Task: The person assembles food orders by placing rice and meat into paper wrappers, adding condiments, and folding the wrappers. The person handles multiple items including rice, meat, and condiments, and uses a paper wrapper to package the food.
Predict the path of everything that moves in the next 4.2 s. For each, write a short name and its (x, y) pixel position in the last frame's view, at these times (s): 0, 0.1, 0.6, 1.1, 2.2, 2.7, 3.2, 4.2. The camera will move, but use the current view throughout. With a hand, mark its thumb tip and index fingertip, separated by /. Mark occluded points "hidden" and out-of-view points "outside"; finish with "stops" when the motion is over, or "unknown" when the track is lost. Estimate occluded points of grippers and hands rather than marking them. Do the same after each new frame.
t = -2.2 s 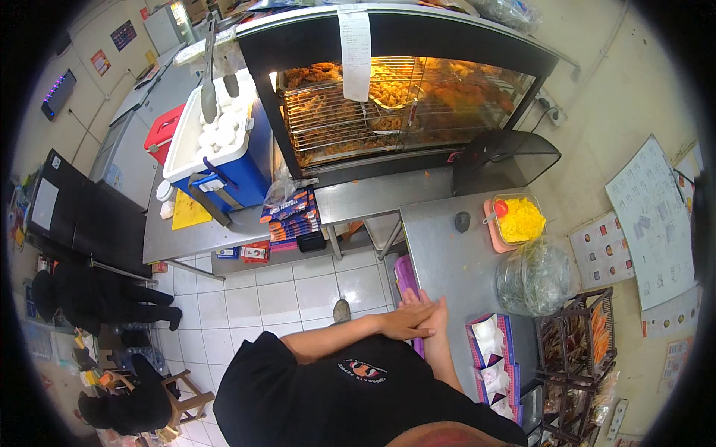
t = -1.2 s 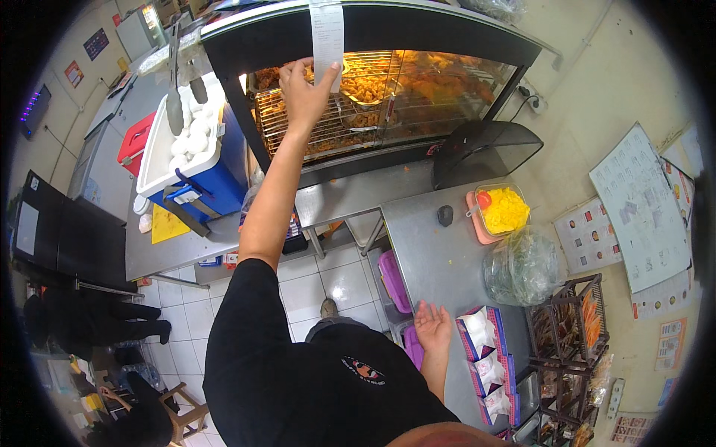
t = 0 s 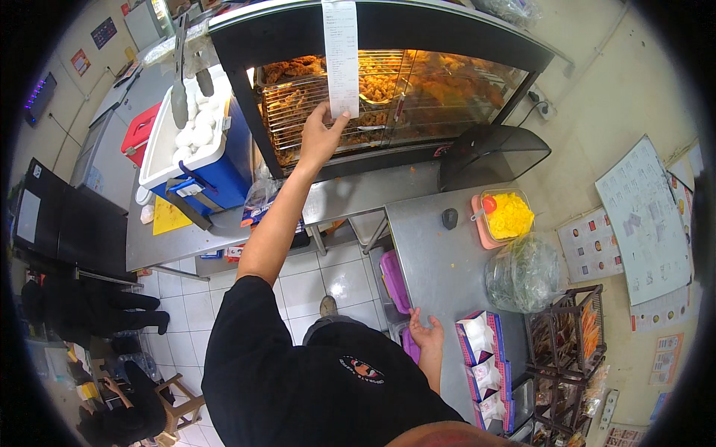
white paper order receipt: (341, 58) (342, 58) (363, 41) stops
orange sauce packet: hidden hidden hidden hidden hidden hidden (444, 322) (434, 344)
orange sauce packet: hidden hidden hidden hidden (593, 339) (543, 349) (472, 354) (449, 359)
left hand: (348, 114)/(341, 105) (350, 113)/(343, 104) (340, 182)/(336, 186) (407, 336)/(408, 332) (406, 331)/(410, 326) (465, 345)/(475, 337) (448, 321)/(450, 319) (442, 340)/(441, 342)
right hand: (431, 316)/(421, 312) (431, 316)/(421, 312) (425, 314)/(416, 311) (505, 393)/(504, 388) (592, 345)/(600, 337) (589, 347)/(587, 337) (481, 356)/(479, 350) (457, 356)/(453, 347)

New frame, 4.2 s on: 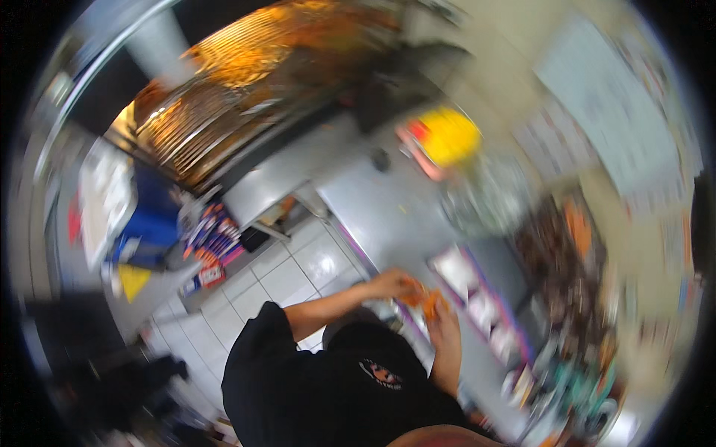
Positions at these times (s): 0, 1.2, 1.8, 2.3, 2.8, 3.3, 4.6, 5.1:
white paper order receipt: (160, 50) (160, 50) (160, 50) (160, 50) (160, 50) (163, 38) (471, 362) (470, 368)
orange sauce packet: (411, 295) hidden hidden hidden hidden hidden (487, 296) (487, 296)
orange sauce packet: (433, 304) hidden hidden hidden hidden hidden (508, 319) (508, 319)
left hand: (416, 289)/(418, 289) (466, 286)/(471, 282) (457, 299)/(464, 283) (456, 278)/(458, 253) (410, 237)/(409, 211) (179, 50)/(161, 60) (488, 334)/(490, 332) (488, 336)/(490, 333)
right hand: (440, 299)/(433, 290) (498, 325)/(502, 317) (500, 322)/(508, 313) (475, 301)/(482, 288) (448, 268)/(461, 253) (420, 287)/(423, 274) (466, 361)/(475, 353) (474, 353)/(487, 344)

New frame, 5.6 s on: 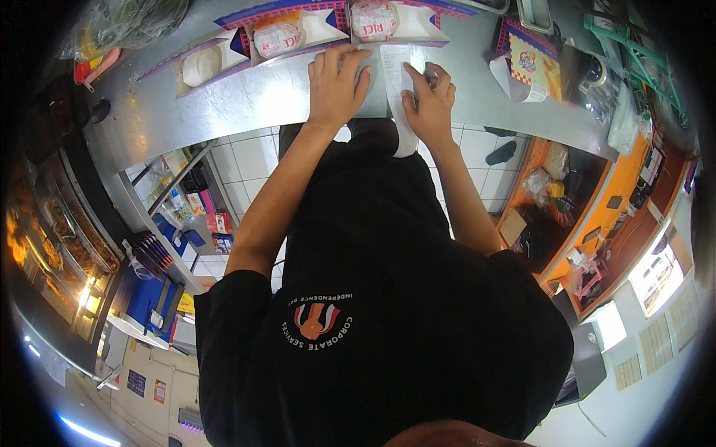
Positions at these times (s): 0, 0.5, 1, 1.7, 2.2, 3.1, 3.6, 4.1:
white paper order receipt: (399, 98) (391, 94) (388, 79) stops
open paper meal box with rice: (208, 60) (208, 60) (208, 60) (208, 60) (203, 63) (200, 51) (222, 22) (222, 22)
left hand: (369, 68)/(370, 51) (381, 43)/(387, 37) (344, 56)/(340, 35) (379, 107)/(384, 71) (262, 38)/(215, 46) (258, 46)/(247, 33) (279, 44)/(272, 32) (271, 41)/(269, 29)
right hand: (406, 95)/(408, 67) (400, 81)/(400, 55) (402, 84)/(406, 64) (402, 100)/(402, 75) (402, 101)/(402, 76) (389, 87)/(387, 84) (115, 24)/(124, 7) unknown

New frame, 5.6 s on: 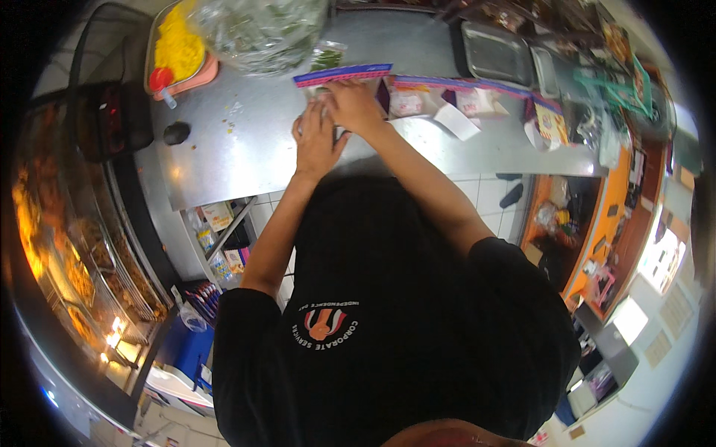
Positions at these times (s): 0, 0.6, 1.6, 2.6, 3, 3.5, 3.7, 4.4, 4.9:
white paper order receipt: (456, 121) (445, 144) (457, 145) hidden hidden hidden hidden hidden (456, 138)
open paper meal box with rice: (341, 92) (336, 107) stops
left hand: (346, 134)/(329, 104) (386, 150)/(389, 143) (437, 178)/(458, 154) (405, 168)/(408, 155) (306, 154)/(307, 146) (236, 123)/(236, 116) (218, 107)/(218, 101) (227, 110)/(229, 107) (197, 80)/(199, 81)
right hand: (325, 99)/(324, 86) (460, 165)/(452, 137) (472, 179)/(464, 167) (423, 119)/(419, 109) (173, 101)/(179, 102) (191, 83)/(193, 85) (183, 91)/(189, 91) (185, 86)/(190, 87) (199, 49)/(192, 53)

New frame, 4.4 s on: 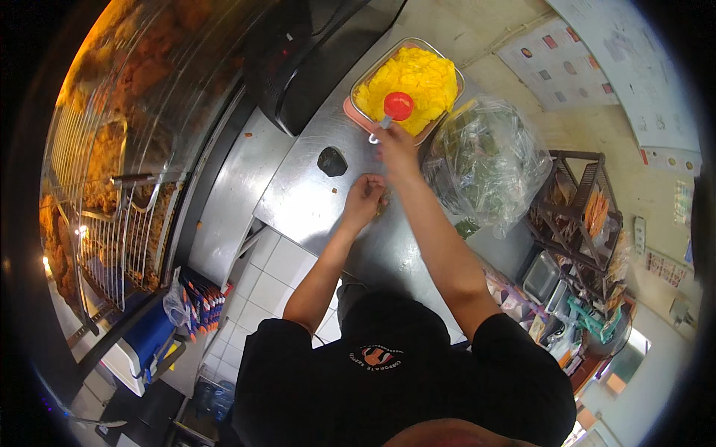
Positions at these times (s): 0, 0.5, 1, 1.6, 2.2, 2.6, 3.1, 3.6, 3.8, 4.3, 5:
red scoop with metal handle: (397, 107) (393, 113) (406, 131) (410, 121) (402, 130) (407, 123) (414, 96) (394, 117) (400, 129) (402, 117) (479, 117)
portion of scrambled egg: hidden hidden hidden hidden hidden hidden hidden hidden hidden (392, 124) (462, 110)
left hand: (384, 184)/(384, 180) (386, 132)/(382, 130) (386, 130)/(380, 128) (386, 130)/(381, 129) (385, 129)/(381, 129) (386, 134)/(383, 133) (377, 189)/(379, 188) (382, 132)/(380, 120) (389, 135)/(389, 123) (386, 135)/(386, 123) (407, 218)/(410, 212)
right hand: (376, 125)/(375, 127) (430, 127)/(419, 119) (431, 139)/(424, 132) (428, 120)/(426, 116) (417, 135)/(415, 131) (425, 115)/(424, 114) (436, 98)/(434, 97) (413, 129)/(407, 123) (418, 136)/(413, 131) (417, 112)/(416, 114) (500, 144)/(494, 144)

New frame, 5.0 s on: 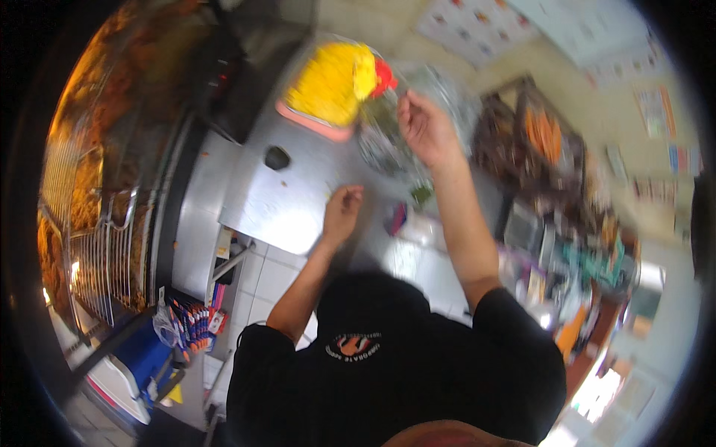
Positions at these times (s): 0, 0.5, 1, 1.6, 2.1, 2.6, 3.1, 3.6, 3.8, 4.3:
red scoop with metal handle: (383, 76) (470, 253) (443, 233) (435, 229) (448, 229) (421, 225) (331, 113) (338, 114) stops
black mesh food cover: (229, 69) (229, 69) (229, 69) (229, 69) (229, 69) (229, 69) (229, 69) (264, 44) (312, 70) (329, 105)
portion of scrambled egg: (364, 74) (456, 250) (431, 227) stops
left hand: (359, 196)/(360, 190) (415, 246)/(423, 233) (403, 241)/(415, 225) (403, 243)/(416, 225) (404, 242)/(416, 225) (394, 251)/(406, 233) (209, 123)/(224, 110) (228, 100)/(247, 85) (302, 141)/(316, 132) (310, 167)/(320, 164)
right hand: (414, 94)/(409, 97) (484, 269)/(480, 269) (442, 244)/(440, 241) (430, 250)/(431, 243) (440, 249)/(443, 242) (435, 246)/(432, 245) (341, 118)/(337, 124) (360, 197)/(347, 202) (368, 214)/(358, 216) (391, 244)/(380, 241)

